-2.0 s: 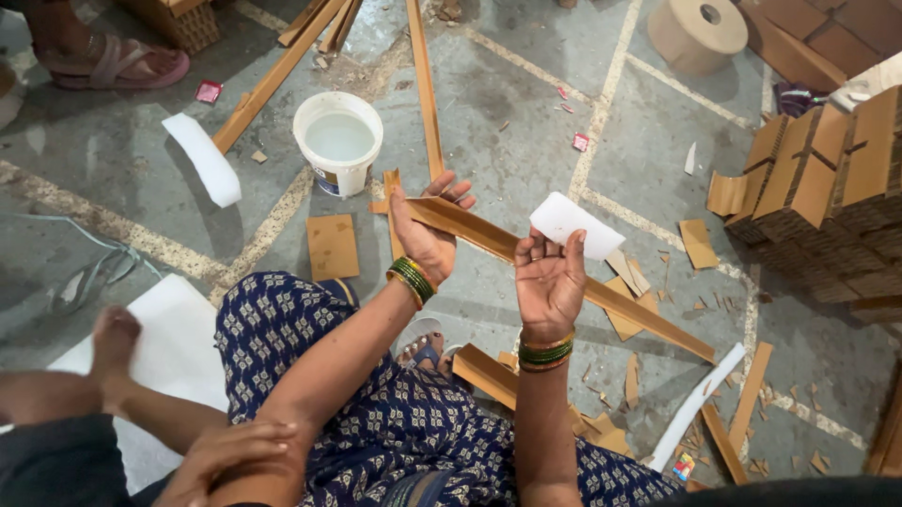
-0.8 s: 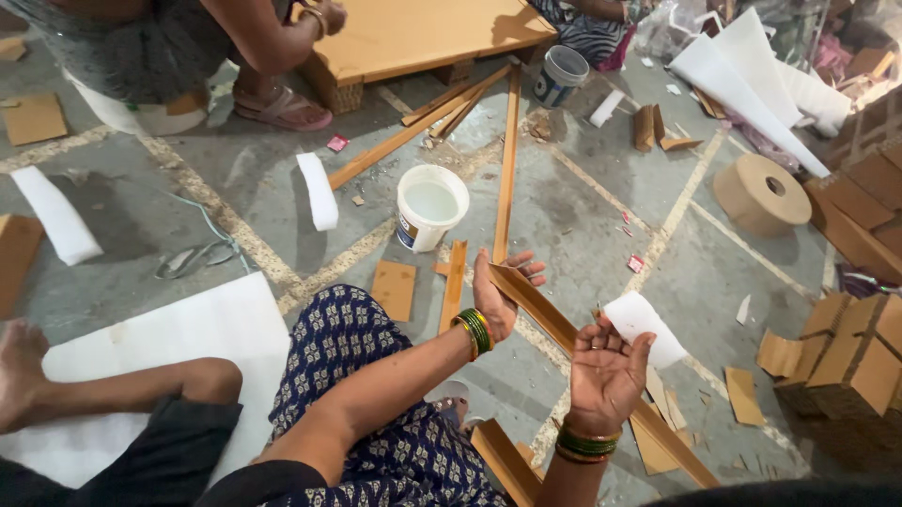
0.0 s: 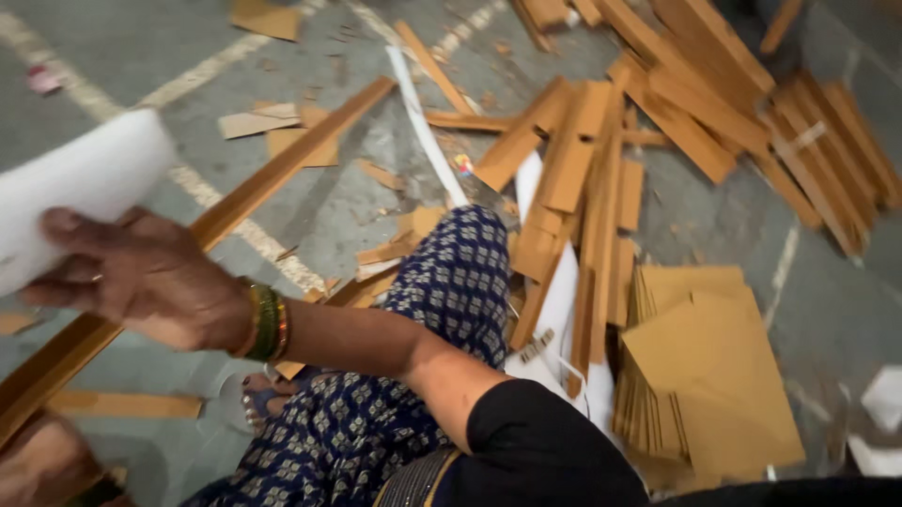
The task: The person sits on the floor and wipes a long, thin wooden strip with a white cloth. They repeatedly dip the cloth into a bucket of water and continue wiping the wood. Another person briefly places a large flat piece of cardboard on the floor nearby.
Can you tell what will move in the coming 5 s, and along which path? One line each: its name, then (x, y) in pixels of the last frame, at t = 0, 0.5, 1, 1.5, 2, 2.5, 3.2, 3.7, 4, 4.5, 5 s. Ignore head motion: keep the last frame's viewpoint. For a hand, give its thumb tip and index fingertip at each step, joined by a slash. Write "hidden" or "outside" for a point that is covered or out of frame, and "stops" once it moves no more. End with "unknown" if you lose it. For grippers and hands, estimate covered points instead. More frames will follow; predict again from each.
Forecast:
long brown angled strip: (218, 220) (228, 214) (223, 212) (219, 217) (126, 271) (141, 268) (97, 288) (85, 292) (151, 252) (173, 246) (161, 260)
white foam wiping cloth: (77, 190) (97, 189) (84, 199) (76, 202) outside outside outside outside outside outside (203, 167)
left hand: (3, 286)/(17, 278) (54, 275)/(56, 292) (53, 281)/(59, 295) (48, 287)/(61, 306) outside outside outside outside outside outside outside
right hand: (95, 243)/(64, 244) (107, 230)/(78, 226) (89, 229)/(69, 231) (97, 236)/(69, 243) outside outside outside outside outside outside (226, 171)/(183, 168)

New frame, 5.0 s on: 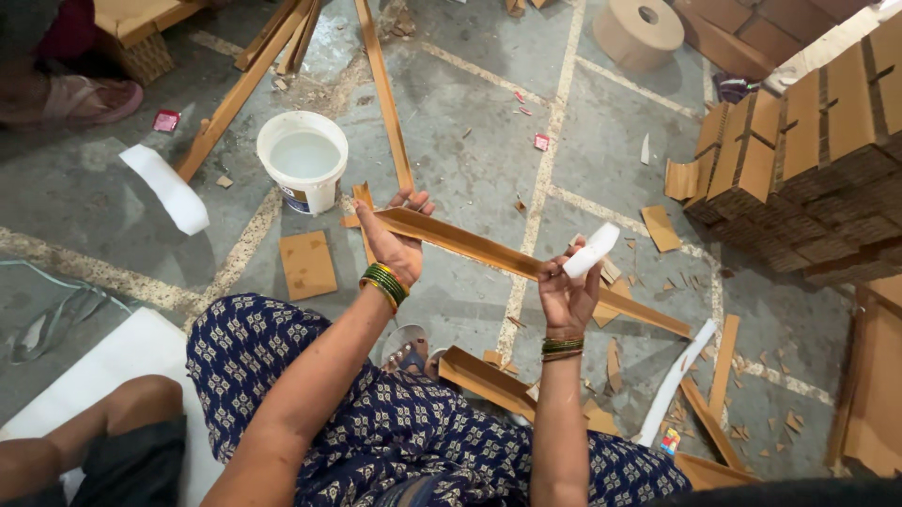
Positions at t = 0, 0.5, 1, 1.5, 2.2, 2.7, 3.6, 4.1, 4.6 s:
long brown angled strip: (514, 262) (520, 258) (518, 258) (520, 259) (517, 257) (507, 258) (554, 271) (550, 268) (531, 262)
white foam wiping cloth: (592, 249) (591, 256) (588, 255) (588, 256) (587, 254) (562, 211) (580, 239) (605, 293) (588, 286)
left hand: (353, 206)/(408, 191) (355, 199)/(411, 187) (355, 200)/(411, 187) (355, 200)/(412, 187) (354, 202)/(411, 188) (359, 207)/(413, 193) (358, 218)/(399, 210) (354, 216)/(403, 210) (376, 201)/(436, 198)
right hand: (601, 263)/(581, 239) (598, 269)/(584, 245) (595, 268)/(579, 245) (594, 269)/(579, 245) (594, 268)/(578, 244) (576, 228)/(546, 201) (594, 269)/(556, 236) (612, 305)/(598, 282) (593, 302)/(578, 283)

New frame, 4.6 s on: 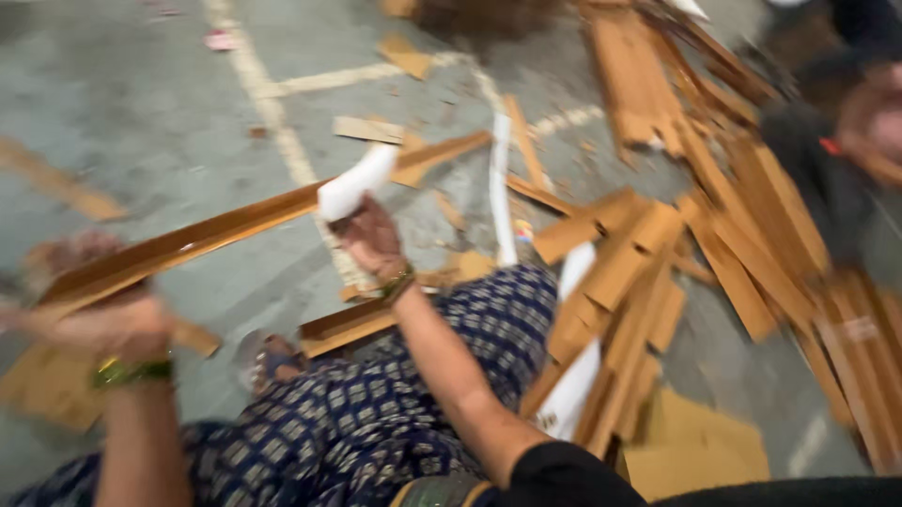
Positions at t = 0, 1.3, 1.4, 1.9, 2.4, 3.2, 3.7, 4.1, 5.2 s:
long brown angled strip: (275, 211) (243, 227) (243, 226) (255, 216) (242, 232) (264, 229) (243, 235) (266, 221) (228, 225)
white foam wiping cloth: (357, 182) (107, 282) (78, 283) (15, 207) (41, 237) (51, 193) (110, 246) (179, 218) outside
left hand: outside/(82, 239) outside/(20, 232) outside/(16, 229) (14, 294)/(49, 238) outside outside/(12, 251) outside/(6, 249) outside/(26, 230) outside/(33, 246)
right hand: (371, 195)/(347, 186) (117, 296)/(95, 274) (95, 301)/(81, 268) (26, 266)/(22, 238) (71, 279)/(52, 227) (45, 247)/(49, 196) (96, 291)/(103, 251) (175, 250)/(181, 222) outside/(6, 237)

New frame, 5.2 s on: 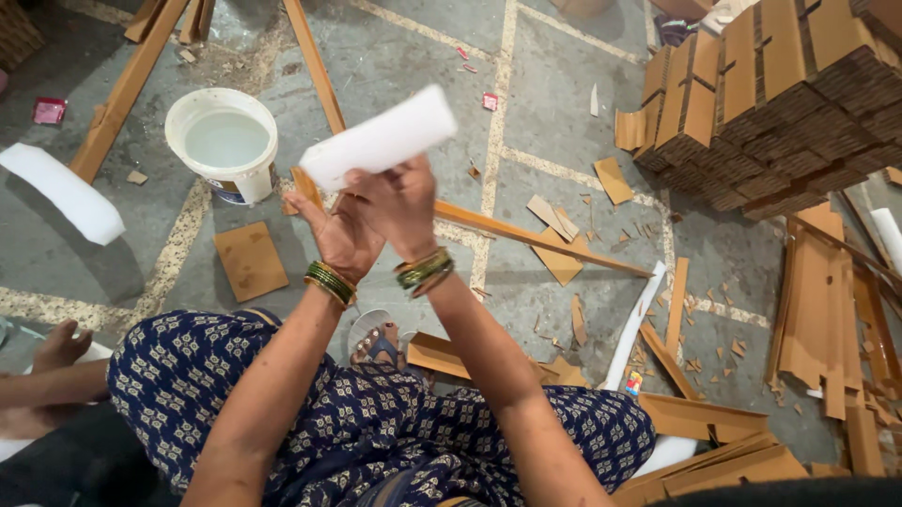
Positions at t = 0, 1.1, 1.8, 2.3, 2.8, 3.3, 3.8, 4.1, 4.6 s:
long brown angled strip: (465, 217) (495, 233) (489, 233) (453, 225) (465, 229) (452, 227) (454, 215) (422, 214) (373, 219)
white foam wiping cloth: (378, 139) (449, 222) (451, 233) (494, 222) (414, 192) (507, 230) (548, 212) (515, 204) (461, 164)
left hand: (286, 194)/(359, 160) (320, 203)/(375, 167) (307, 198)/(365, 158) (285, 196)/(347, 152) (281, 211)/(346, 160) (300, 206)/(346, 211) (243, 179)/(307, 176) (302, 197)/(348, 165) (297, 199)/(333, 200)
right hand: (352, 175)/(374, 149) (437, 227)/(442, 215) (454, 232)/(456, 220) (477, 241)/(497, 231) (396, 225)/(414, 206) (487, 245)/(504, 233) (530, 238)/(550, 215) (496, 229)/(511, 208) (440, 191)/(454, 165)

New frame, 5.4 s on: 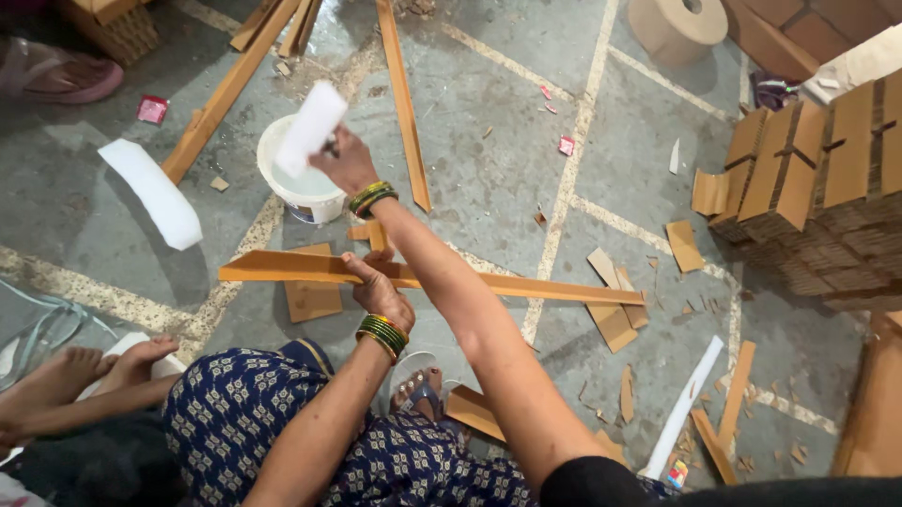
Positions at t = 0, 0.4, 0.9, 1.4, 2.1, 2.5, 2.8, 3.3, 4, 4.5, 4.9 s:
long brown angled strip: (409, 277) (402, 275) (415, 280) (450, 278) (427, 260) (438, 277) (438, 280) (417, 289) (440, 293) (446, 288) (440, 285)
white foam wiping cloth: (310, 128) (310, 145) (325, 156) (358, 116) (571, 289) (542, 318) (505, 320) (464, 340) (518, 334) (593, 314) (568, 320)
left hand: (345, 253)/(383, 254) (346, 253)/(380, 253) (349, 259)/(380, 260) (342, 259)/(377, 251) (354, 270)/(415, 234) (360, 289)/(417, 230) (366, 291)/(423, 233) (367, 311)/(429, 231) (362, 306)/(427, 226) (357, 297)/(419, 222) (348, 292)/(417, 229)
right hand: (311, 155)/(322, 130) (322, 171)/(326, 146) (338, 181)/(341, 157) (362, 135)/(346, 124) (545, 300)/(563, 278) (520, 312)/(545, 305) (488, 318)/(508, 309) (447, 340)/(470, 322) (506, 332)/(523, 322) (582, 316)/(594, 310) (555, 321)/(571, 314)

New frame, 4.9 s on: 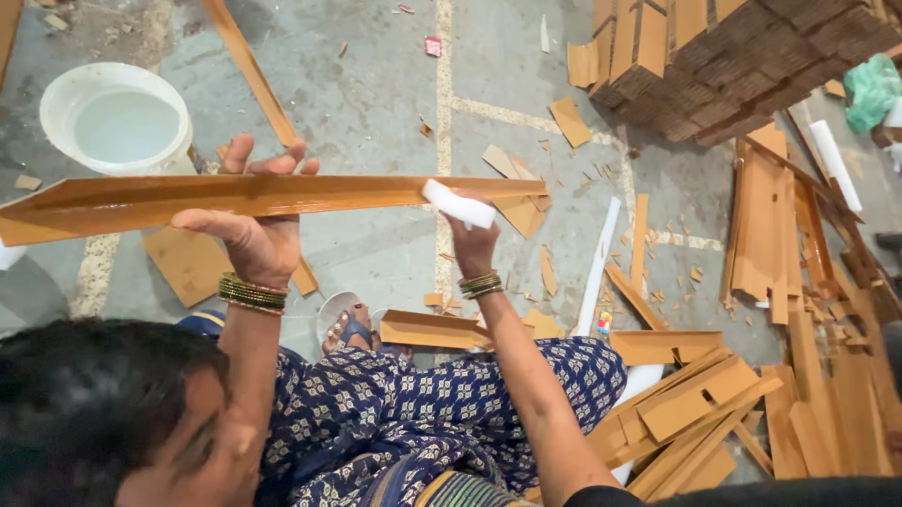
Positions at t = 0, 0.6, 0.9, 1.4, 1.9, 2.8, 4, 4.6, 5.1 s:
long brown angled strip: (296, 194) (290, 196) (293, 195) (298, 194) (297, 195) (311, 200) (319, 203) (320, 202) (308, 212)
white foam wiping cloth: (458, 204) (412, 223) (472, 218) (465, 200) (371, 209) (507, 211) (370, 189) (542, 206) (493, 205)
left hand: (182, 225)/(249, 140) (157, 201)/(236, 137) (152, 197)/(231, 136) (160, 194)/(242, 136) (158, 199)/(231, 135) (146, 217)/(230, 145) (161, 226)/(240, 181) (139, 215)/(229, 187) (86, 214)/(175, 159)
right hand: (446, 209)/(458, 197) (410, 222)/(406, 210) (461, 223)/(466, 214) (445, 213)/(456, 202) (367, 214)/(365, 200) (492, 232)/(506, 215) (350, 216)/(362, 202) (525, 213)/(543, 203) (480, 210)/(500, 200)

